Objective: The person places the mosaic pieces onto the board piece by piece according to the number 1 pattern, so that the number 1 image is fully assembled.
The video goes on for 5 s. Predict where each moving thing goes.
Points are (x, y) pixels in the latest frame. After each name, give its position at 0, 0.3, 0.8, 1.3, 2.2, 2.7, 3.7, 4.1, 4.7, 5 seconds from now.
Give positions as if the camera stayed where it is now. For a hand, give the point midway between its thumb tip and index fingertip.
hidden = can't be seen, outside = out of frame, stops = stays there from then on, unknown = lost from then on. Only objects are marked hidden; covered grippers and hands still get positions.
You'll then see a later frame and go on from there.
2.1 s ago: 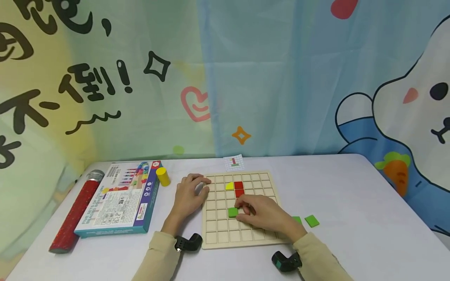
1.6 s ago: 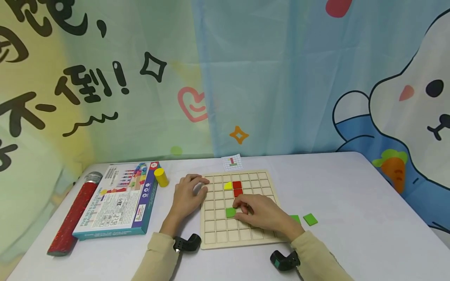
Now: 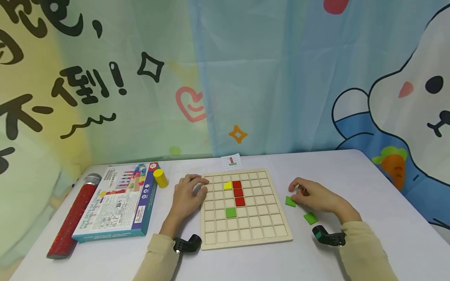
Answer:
green square mosaic tile: (290, 201) (290, 201) (288, 195) (286, 192) (277, 191) (268, 196) (258, 201) (254, 203) (247, 208) (245, 209)
right hand: (294, 194) (297, 200) (295, 195) (293, 191) (283, 192) (274, 196) (264, 200) (259, 203) (253, 207) (251, 208)

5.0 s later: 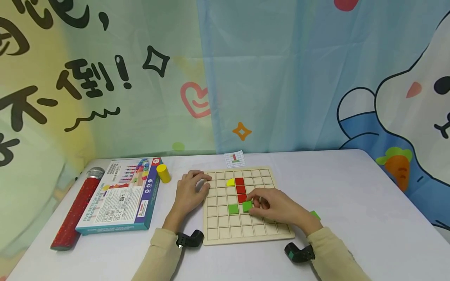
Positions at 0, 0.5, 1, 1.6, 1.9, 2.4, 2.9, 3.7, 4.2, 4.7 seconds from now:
green square mosaic tile: (315, 215) (315, 215) (315, 215) (315, 215) (315, 215) (315, 215) (311, 213) (306, 210) (305, 208) (302, 205)
right hand: (254, 205) (251, 206) (251, 207) (251, 207) (251, 207) (252, 207) (270, 197) (310, 206) stops

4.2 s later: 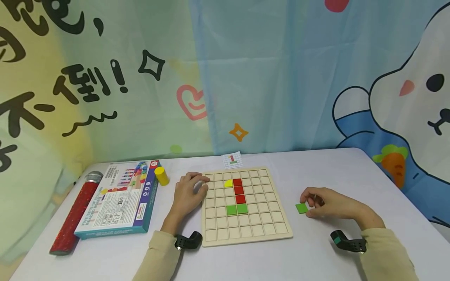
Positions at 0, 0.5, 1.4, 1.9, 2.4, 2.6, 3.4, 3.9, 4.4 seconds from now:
green square mosaic tile: (302, 208) (299, 204) (286, 199) (280, 199) (275, 201) (273, 201) (266, 204) (259, 204) (254, 205)
right hand: (307, 206) (305, 204) (292, 199) (286, 199) (281, 200) (279, 201) (272, 204) (266, 203) (262, 204)

